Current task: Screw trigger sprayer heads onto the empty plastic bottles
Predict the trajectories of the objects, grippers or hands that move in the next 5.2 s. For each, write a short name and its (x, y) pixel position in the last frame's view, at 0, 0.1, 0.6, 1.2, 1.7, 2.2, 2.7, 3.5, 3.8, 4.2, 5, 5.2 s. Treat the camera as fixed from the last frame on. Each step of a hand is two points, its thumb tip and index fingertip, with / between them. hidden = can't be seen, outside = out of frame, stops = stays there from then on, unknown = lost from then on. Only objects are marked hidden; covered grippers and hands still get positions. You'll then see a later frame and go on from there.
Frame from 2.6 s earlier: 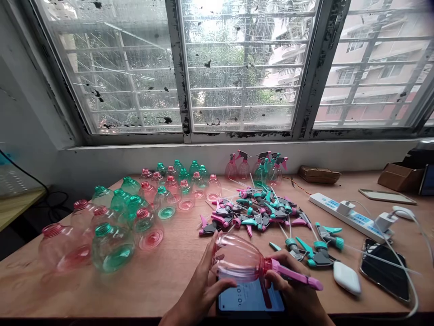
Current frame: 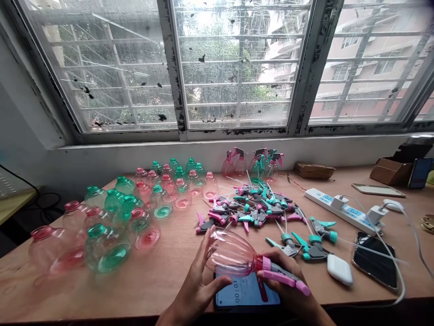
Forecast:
pink and grey trigger sprayer head: (281, 273) (282, 271) (284, 265) (283, 265) (285, 266) (289, 263) (289, 260) (285, 263) stops
left hand: (228, 275)/(210, 228) (229, 275)/(212, 228) (226, 270)/(213, 229) (229, 267)/(211, 226) (227, 271)/(212, 229) (231, 279)/(212, 228) (235, 282)/(213, 227) (225, 267)/(214, 229) (235, 287)/(212, 228) (231, 282)/(213, 229) (231, 280)/(212, 229) (228, 274)/(213, 229)
right hand: (260, 271)/(260, 260) (260, 271)/(261, 261) (260, 265)/(262, 259) (260, 264)/(261, 259) (260, 268)/(262, 262) (265, 260)/(267, 262) (267, 258)/(269, 265) (263, 262)/(266, 265) stops

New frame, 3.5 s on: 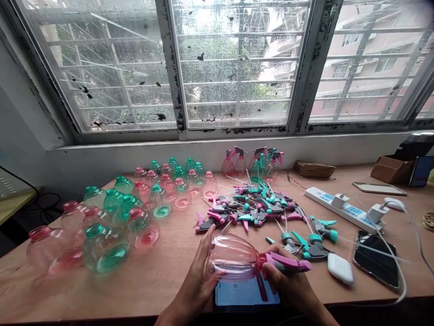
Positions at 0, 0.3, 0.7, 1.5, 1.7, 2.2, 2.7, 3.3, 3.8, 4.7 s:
left hand: (224, 267)/(213, 229) (234, 287)/(211, 227) (230, 282)/(212, 228) (230, 280)/(211, 229) (227, 273)/(212, 229) (225, 270)/(213, 230) (229, 278)/(211, 229) (232, 289)/(210, 228) (230, 287)/(210, 229) (231, 281)/(212, 228)

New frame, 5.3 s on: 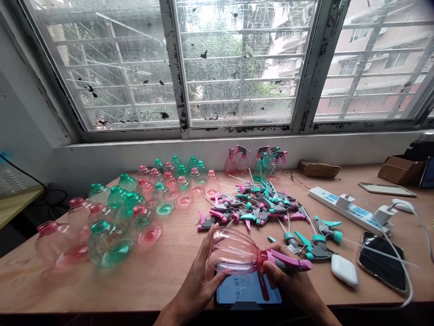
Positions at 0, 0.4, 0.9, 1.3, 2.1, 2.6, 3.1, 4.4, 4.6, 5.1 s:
left hand: (230, 271)/(213, 225) (230, 273)/(212, 225) (226, 267)/(212, 226) (227, 266)/(211, 225) (231, 274)/(215, 225) (230, 273)/(214, 227) (228, 271)/(212, 227) (230, 276)/(213, 227) (231, 279)/(214, 227) (231, 282)/(212, 227)

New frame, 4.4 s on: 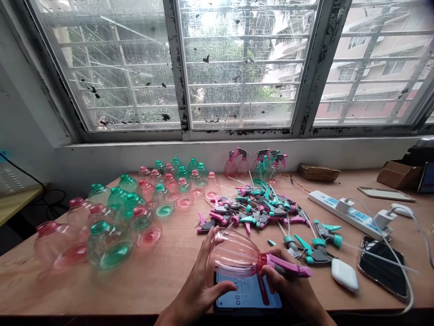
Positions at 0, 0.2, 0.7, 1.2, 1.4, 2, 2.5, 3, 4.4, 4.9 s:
pink and grey trigger sprayer head: (286, 266) (286, 266) (287, 267) (287, 265) (287, 267) (285, 268) (287, 264) (288, 261) (288, 258) (293, 257)
left hand: (231, 280)/(213, 229) (231, 283)/(214, 230) (231, 286)/(213, 230) (232, 281)/(214, 229) (231, 281)/(212, 230) (232, 282)/(213, 228) (232, 278)/(215, 228) (229, 273)/(216, 229) (225, 267)/(218, 231) (224, 266)/(218, 231)
right hand: (261, 265)/(263, 265) (261, 265)/(263, 265) (262, 265)/(264, 264) (262, 264)/(263, 265) (261, 264)/(264, 263) (260, 264)/(262, 264) (262, 262)/(263, 264) (264, 260)/(265, 263) (265, 258)/(266, 262) (268, 257)/(270, 268)

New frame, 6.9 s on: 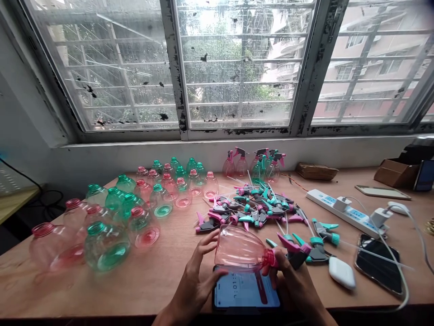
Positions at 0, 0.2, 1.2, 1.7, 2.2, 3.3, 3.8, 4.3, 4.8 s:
clear pink plastic bottle: (241, 250) (241, 252) (240, 251) (240, 251) (241, 253) (234, 256) (231, 257) (232, 250) (239, 164)
pink and grey trigger sprayer head: (293, 254) (293, 255) (293, 258) (291, 258) (293, 259) (288, 283) (283, 294) (278, 250) (250, 154)
left hand: (224, 271)/(220, 247) (225, 271)/(222, 249) (223, 270)/(220, 246) (224, 272)/(221, 248) (225, 277)/(221, 247) (217, 269)/(217, 245) (216, 283)/(209, 231) (220, 281)/(209, 230) (216, 259)/(205, 226)
right hand: (274, 250)/(271, 272) (275, 251)/(268, 273) (273, 259)/(266, 276) (271, 257)/(267, 270) (270, 260)/(267, 270) (259, 277)/(262, 268) (255, 284)/(257, 268) (261, 248)/(265, 254) (245, 156)/(252, 157)

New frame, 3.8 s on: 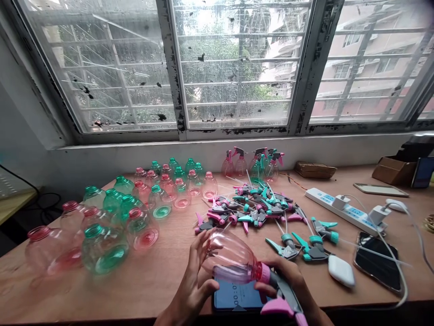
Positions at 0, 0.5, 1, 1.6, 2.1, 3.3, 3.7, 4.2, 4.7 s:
clear pink plastic bottle: (230, 258) (231, 251) (238, 164) (236, 168) stops
pink and grey trigger sprayer head: (282, 294) (277, 250) (248, 153) (238, 156) stops
clear pink plastic bottle: (210, 187) (210, 187) (210, 187) (210, 187) (208, 192) (206, 248) (209, 249) (221, 244) (226, 243)
pink and grey trigger sprayer head: hidden hidden hidden hidden hidden (251, 191) (298, 223) (262, 238) (272, 257)
left hand: (215, 284)/(208, 232) (220, 282)/(208, 231) (215, 260)/(203, 227) (216, 262)/(202, 230) (217, 179)/(213, 170) (214, 251)/(208, 230) (217, 254)/(210, 231) (213, 249)/(210, 223) (219, 256)/(212, 229)
right hand: (255, 284)/(256, 269) (261, 248)/(265, 254) (244, 156)/(250, 157) (243, 162)/(249, 161) (261, 193)/(264, 192) (252, 204)/(247, 194) (290, 240)/(291, 228) (258, 247)/(255, 244) (254, 260)/(253, 248)

